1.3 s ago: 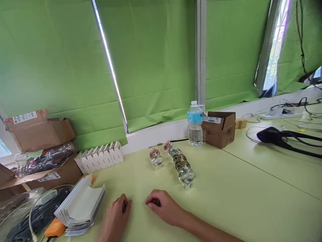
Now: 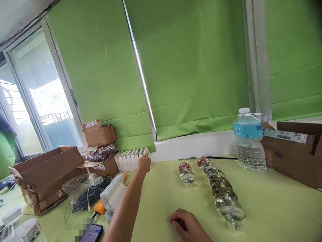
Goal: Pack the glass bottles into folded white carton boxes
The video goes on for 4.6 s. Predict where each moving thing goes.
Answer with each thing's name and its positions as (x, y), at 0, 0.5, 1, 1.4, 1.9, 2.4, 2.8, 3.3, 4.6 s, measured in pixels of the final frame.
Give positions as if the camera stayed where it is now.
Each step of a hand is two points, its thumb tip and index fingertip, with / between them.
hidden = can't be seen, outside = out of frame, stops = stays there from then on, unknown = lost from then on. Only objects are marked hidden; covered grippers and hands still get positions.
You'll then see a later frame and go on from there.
white printed carton box: (148, 158) (152, 166) (159, 191) (166, 200) (168, 203) (168, 203) (167, 203) (167, 203) (177, 191)
white folded cardboard insert: (118, 194) (118, 194) (118, 194) (118, 194) (118, 194) (118, 194) (124, 190) (125, 190) (143, 184)
left hand: (152, 165)/(150, 161) (152, 168)/(152, 169) (149, 191)/(153, 187) (153, 200)/(158, 197) (155, 195)/(152, 186) (142, 186)/(141, 182) (129, 193)/(128, 199) (127, 194)/(127, 198) (149, 191)/(150, 192)
right hand: (175, 223)/(171, 224) (175, 222)/(171, 225) (175, 219)/(172, 221) (176, 220)/(178, 193) (177, 216)/(175, 205) (179, 218)/(175, 205) (177, 217)/(174, 206) (177, 217)/(174, 206) (187, 204)/(185, 193)

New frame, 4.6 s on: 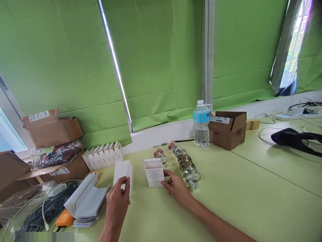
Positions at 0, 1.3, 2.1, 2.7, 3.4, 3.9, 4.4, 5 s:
white printed carton box: (154, 173) (153, 169) (153, 169) (153, 169) (154, 169) (146, 172) (160, 190) (160, 191)
white folded cardboard insert: (123, 175) (144, 197) (150, 199) (149, 195) (158, 207) (162, 176) (164, 163) (162, 168)
left hand: (129, 181)/(129, 181) (160, 206)/(162, 205) (146, 184)/(148, 179) (144, 182)/(150, 190) (149, 175)/(150, 166) (150, 176)/(150, 166) (152, 184)/(151, 174) (152, 182)/(148, 176)
right hand: (163, 181)/(161, 173) (156, 190)/(157, 197) (159, 184)/(159, 191) (157, 190)/(154, 191) (163, 200)/(159, 198) (170, 172)/(165, 169) (173, 166)/(169, 158) (171, 169)/(166, 162)

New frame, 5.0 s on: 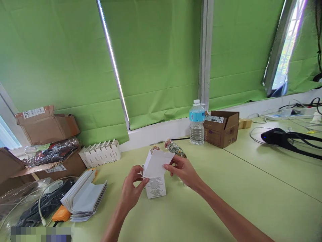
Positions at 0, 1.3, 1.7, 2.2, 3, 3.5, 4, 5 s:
white printed carton box: (155, 186) (161, 185) (159, 183) (148, 175) (134, 171) stops
white folded cardboard insert: (157, 164) (157, 167) (155, 169) (147, 166) hidden hidden hidden hidden
left hand: (148, 178)/(144, 172) (152, 181)/(150, 172) (151, 180)/(148, 171) (142, 174)/(136, 164) (135, 179)/(132, 172) (140, 171)/(139, 172) (150, 191)/(149, 199) (148, 189)/(147, 194)
right hand: (166, 166)/(162, 159) (169, 168)/(165, 151) (165, 170)/(159, 160) (164, 172)/(158, 159) (163, 184)/(163, 189) (163, 186)/(166, 193) (161, 186)/(160, 187) (153, 160)/(160, 150)

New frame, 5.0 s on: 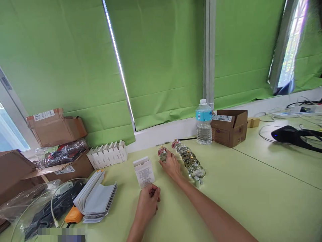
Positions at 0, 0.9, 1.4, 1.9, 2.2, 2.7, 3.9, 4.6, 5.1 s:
round clear glass bottle: (164, 157) (165, 177) (166, 178) stops
left hand: (160, 190)/(159, 195) (160, 189)/(160, 195) (159, 189)/(157, 183) (160, 190)/(157, 182) (160, 189)/(157, 183) (161, 188)/(158, 184) (162, 187)/(158, 181) (165, 184)/(162, 177) (165, 185)/(163, 177)
right hand: (161, 161)/(167, 151) (164, 184)/(166, 173) (173, 180)/(170, 176) (175, 183)/(173, 187) (178, 185)/(173, 184) (179, 191)/(175, 187) (177, 187)/(174, 188) (169, 172)/(165, 170) (168, 172)/(164, 171)

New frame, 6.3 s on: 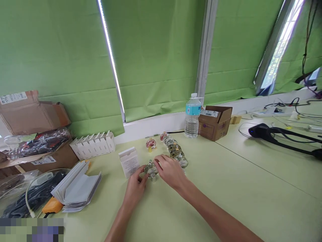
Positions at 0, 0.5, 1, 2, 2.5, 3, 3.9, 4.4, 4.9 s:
white printed carton box: (129, 162) (129, 162) (129, 162) (129, 162) (129, 162) (129, 162) (131, 163) (136, 165) (144, 167)
round clear glass bottle: (150, 170) (150, 169) (150, 171) (150, 172) (151, 172) (150, 173) (150, 172) (153, 159) (147, 165)
silver bottle collar: (153, 177) (153, 176) (156, 159) (151, 163) (151, 163) (150, 164) (149, 164) (153, 165) (157, 167)
left hand: (149, 174)/(149, 167) (148, 174)/(148, 167) (149, 176)/(149, 168) (149, 176)/(151, 169) (150, 176)/(151, 169) (148, 176)/(148, 168) (126, 167)/(124, 160) (130, 169)/(131, 164) (139, 173)/(140, 161)
right hand: (156, 161)/(156, 162) (152, 175)/(155, 177) (156, 163)/(153, 155) (153, 167)/(152, 168) (154, 169)/(152, 165) (153, 174)/(152, 166) (153, 174)/(151, 165) (155, 164)/(156, 158) (155, 170)/(150, 160)

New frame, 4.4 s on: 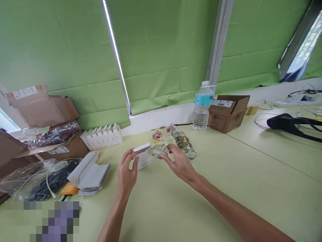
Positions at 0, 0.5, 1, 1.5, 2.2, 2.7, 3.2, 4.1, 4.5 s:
white printed carton box: (143, 156) (150, 158) (154, 160) (155, 160) (155, 159) (155, 159) (152, 159) stops
round clear glass bottle: (159, 151) (154, 156) (154, 159) (156, 161) (155, 162) (154, 161) hidden hidden hidden
silver bottle collar: (159, 156) (165, 157) (159, 157) (156, 160) (156, 162) (155, 161) hidden hidden hidden
left hand: (137, 159)/(138, 155) (146, 163)/(147, 152) (149, 166)/(150, 154) (149, 165)/(152, 156) (149, 167)/(152, 157) (148, 167)/(152, 156) (145, 163)/(145, 153) (146, 159)/(145, 154) (146, 159)/(145, 154)
right hand: (162, 155)/(162, 149) (162, 161)/(157, 151) (159, 164)/(153, 154) (159, 165)/(153, 157) (160, 161)/(153, 161) (159, 163)/(153, 160) (163, 161)/(156, 152) (162, 160)/(156, 154) (160, 161)/(155, 158)

